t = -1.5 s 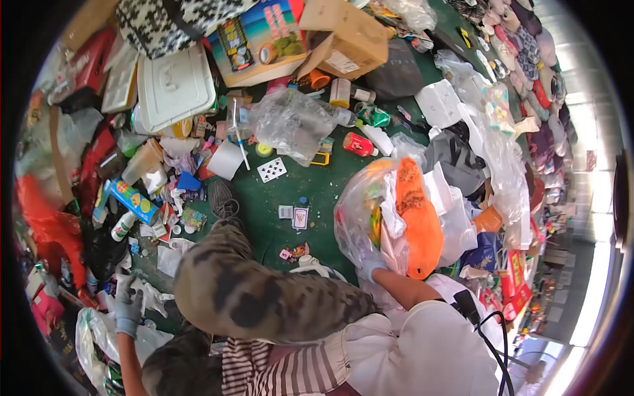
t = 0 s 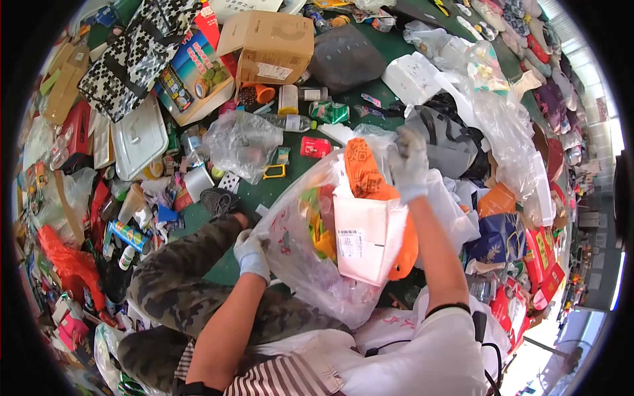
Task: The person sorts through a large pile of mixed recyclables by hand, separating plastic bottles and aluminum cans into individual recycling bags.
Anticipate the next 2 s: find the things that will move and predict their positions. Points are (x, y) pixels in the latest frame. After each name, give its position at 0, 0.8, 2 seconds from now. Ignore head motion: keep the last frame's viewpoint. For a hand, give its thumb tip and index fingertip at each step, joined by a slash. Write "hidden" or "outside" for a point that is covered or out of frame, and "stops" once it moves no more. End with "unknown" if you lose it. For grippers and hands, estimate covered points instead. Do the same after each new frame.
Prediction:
large clear plastic bag filled with orange and pink packaging: (332, 233) (318, 215) (337, 222)
small crumpled clear plastic wrap: (376, 139) (370, 143) (342, 228)
left hand: (258, 234)/(258, 228) (264, 215)/(260, 212) (265, 209)/(264, 204)
right hand: (389, 153)/(400, 136) (365, 155)/(371, 148) (360, 237)/(356, 213)

